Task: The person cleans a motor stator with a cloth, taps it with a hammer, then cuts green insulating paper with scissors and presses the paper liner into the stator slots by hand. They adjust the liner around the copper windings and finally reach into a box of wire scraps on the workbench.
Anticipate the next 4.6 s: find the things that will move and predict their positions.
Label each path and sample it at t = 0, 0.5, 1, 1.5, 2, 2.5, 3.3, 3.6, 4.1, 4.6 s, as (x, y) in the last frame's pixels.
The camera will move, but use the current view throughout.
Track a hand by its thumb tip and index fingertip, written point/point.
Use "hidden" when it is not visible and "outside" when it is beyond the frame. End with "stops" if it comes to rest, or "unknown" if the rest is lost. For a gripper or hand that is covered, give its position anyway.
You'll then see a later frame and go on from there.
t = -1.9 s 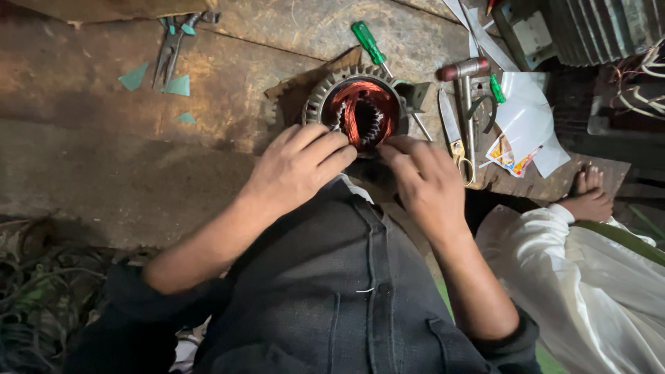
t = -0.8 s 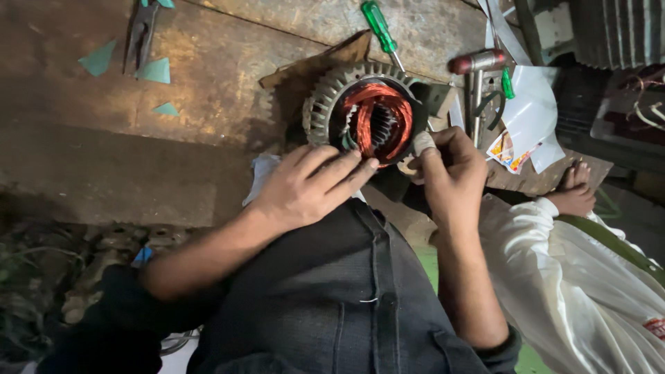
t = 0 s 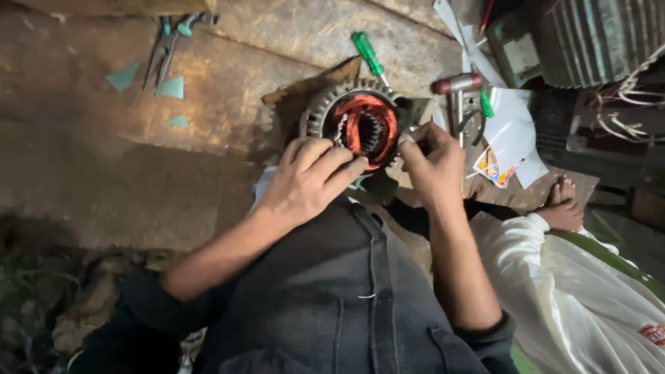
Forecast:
brass-handled scissors: (444, 147) (444, 147) (441, 157) (464, 186) (451, 200) (464, 198) (459, 204) (515, 179) (492, 200) (461, 214)
small green paper liner: (380, 158) (458, 178) (441, 157) (476, 148) (471, 185) (478, 180) (481, 203) (507, 236) (492, 208) (475, 202)
left hand: (347, 179)/(366, 158) (474, 180)/(463, 160) (453, 147)/(455, 143) (492, 147)/(470, 134) (484, 187)/(471, 171) (497, 173)/(483, 167) (493, 195)/(489, 183) (488, 254)/(516, 264) (504, 205)/(493, 194) (485, 199)/(465, 197)
right hand: (406, 143)/(409, 148) (491, 171)/(492, 182) (443, 193)/(458, 176) (451, 222)/(454, 212) (451, 237)/(460, 233) (456, 233)/(457, 222) (452, 235)/(461, 232) (489, 220)/(483, 212) (470, 227)/(472, 218) (453, 252)/(464, 240)

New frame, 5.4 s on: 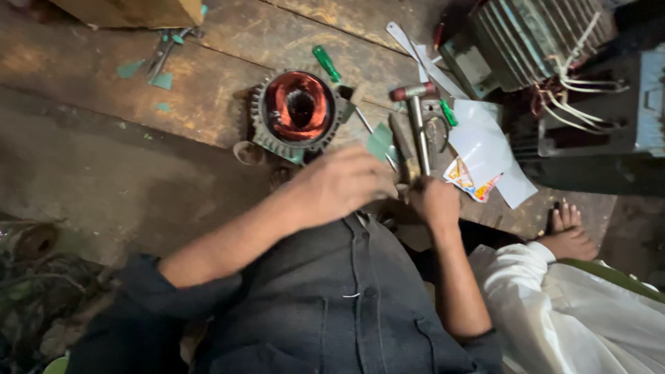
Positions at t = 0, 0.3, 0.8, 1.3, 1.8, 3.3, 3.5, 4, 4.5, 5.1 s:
brass-handled scissors: (410, 166) (397, 142) stops
small green paper liner: (378, 145) (351, 143) (327, 130) (276, 135) hidden hidden hidden hidden hidden hidden
left hand: (378, 194)/(388, 184) (331, 175)/(332, 161) (261, 139)/(256, 128) (250, 130)/(249, 116) (258, 137)/(272, 123) (282, 134)/(279, 125) (283, 139)/(275, 134) (279, 132)/(275, 116) (279, 145)/(285, 131) (277, 150)/(287, 133)
right hand: (406, 187)/(415, 182) (399, 175)/(393, 146) (354, 148)/(337, 132) (310, 152)/(300, 127) (324, 144)/(309, 130) (319, 142)/(323, 120) (322, 139)/(320, 121) (332, 156)/(337, 145) (335, 149)/(336, 143) (338, 157)/(342, 147)

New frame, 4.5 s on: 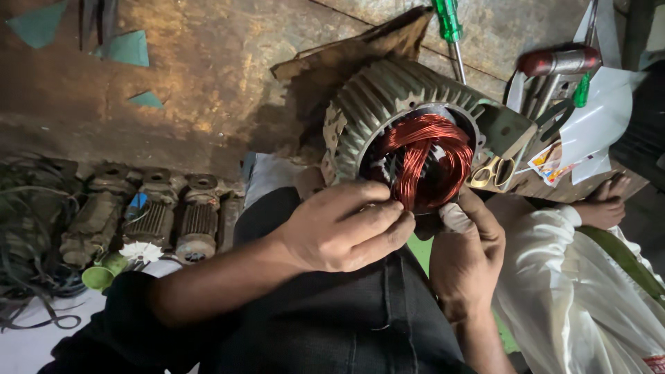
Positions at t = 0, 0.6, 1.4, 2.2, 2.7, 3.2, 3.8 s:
left hand: (392, 227)/(408, 216) (386, 229)/(409, 216) (387, 223)/(410, 215) (378, 215)/(368, 186) (388, 207)/(377, 179) (396, 200)/(372, 179) (357, 211)/(387, 189)
right hand: (454, 206)/(449, 182) (451, 207)/(451, 179) (453, 204)/(449, 185) (431, 217)/(451, 173) (428, 209)/(447, 171) (471, 198)/(482, 158) (415, 169)/(429, 84)

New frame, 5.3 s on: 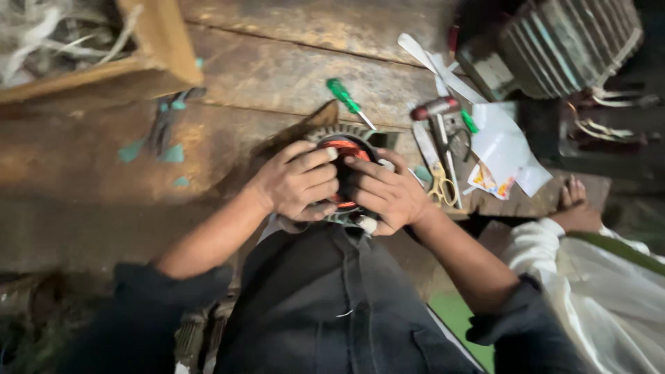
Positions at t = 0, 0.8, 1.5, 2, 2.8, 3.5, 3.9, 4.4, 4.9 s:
brass-handled scissors: (435, 169) (435, 169) (435, 169) (435, 169) (435, 169) (435, 169) (435, 169) (435, 175) (428, 232)
large curled green insulating paper sheet: hidden hidden hidden (396, 30) outside (488, 56) (473, 121) (418, 117) (466, 113)
left hand: (343, 204)/(340, 182) (287, 185)/(282, 174) (281, 202)/(271, 193) (394, 84)/(403, 31) outside (480, 189)/(465, 167) (361, 137)/(353, 129) (426, 118)/(433, 86) (421, 145)/(419, 103)
right hand: (354, 220)/(347, 191) (422, 213)/(439, 194) (448, 192)/(457, 183) (429, 193)/(446, 176) (427, 199)/(441, 183) (492, 150)/(479, 135) (572, 148)/(567, 115) (438, 197)/(444, 178) (430, 266)/(420, 252)

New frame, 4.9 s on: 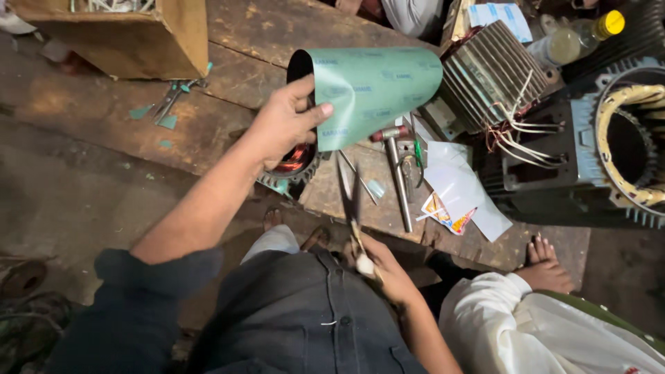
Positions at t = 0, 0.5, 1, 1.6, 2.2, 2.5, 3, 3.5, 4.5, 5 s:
brass-handled scissors: (354, 223) (344, 203) (343, 203) (336, 210) (334, 190) (334, 208) (342, 179) (343, 187) (344, 191) (342, 168)
large curled green insulating paper sheet: (369, 91) (358, 104) (370, 114) (363, 104) (377, 121) (380, 130) (384, 123) (383, 114) (392, 121) (404, 117)
long green paper strip: hidden hidden (327, 189) (320, 196) (323, 203) (318, 211) (343, 220) (344, 253) (339, 263) (343, 265)
left hand: (330, 109)/(334, 82) (323, 135)/(323, 101) (328, 150)/(324, 108) (320, 139)/(314, 101) (322, 140)/(318, 100) (323, 162)/(321, 115) (327, 160)/(324, 100) (325, 144)/(320, 103) (326, 128)/(323, 92) (326, 150)/(324, 105)
right hand: (352, 259)/(349, 252) (339, 238)/(339, 239) (345, 237)/(334, 229) (334, 249)/(329, 247) (329, 253)/(323, 249) (328, 245)/(321, 239) (342, 241)/(334, 224) (338, 252)/(332, 229) (339, 250)/(355, 254) (343, 246)/(349, 241)

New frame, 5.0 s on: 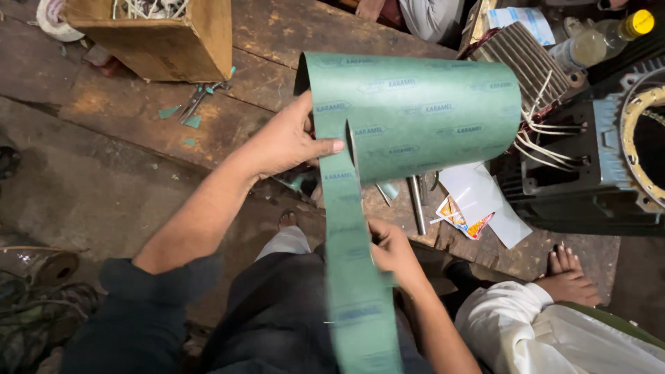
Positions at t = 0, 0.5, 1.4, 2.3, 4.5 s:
brass-handled scissors: (354, 166) (361, 181) (361, 192) (451, 227) (379, 177)
large curled green insulating paper sheet: (416, 114) (394, 123) (398, 136) (421, 212) hidden
long green paper strip: (351, 260) (353, 263) (318, 260) (352, 244) hidden
left hand: (338, 146)/(337, 102) (331, 137)/(329, 82) (327, 134)/(318, 68) (364, 209)/(368, 200) unknown
right hand: (353, 244)/(359, 239) (358, 235)/(349, 216) (351, 229)/(367, 236) (429, 244)/(432, 255) (389, 195)/(400, 187)

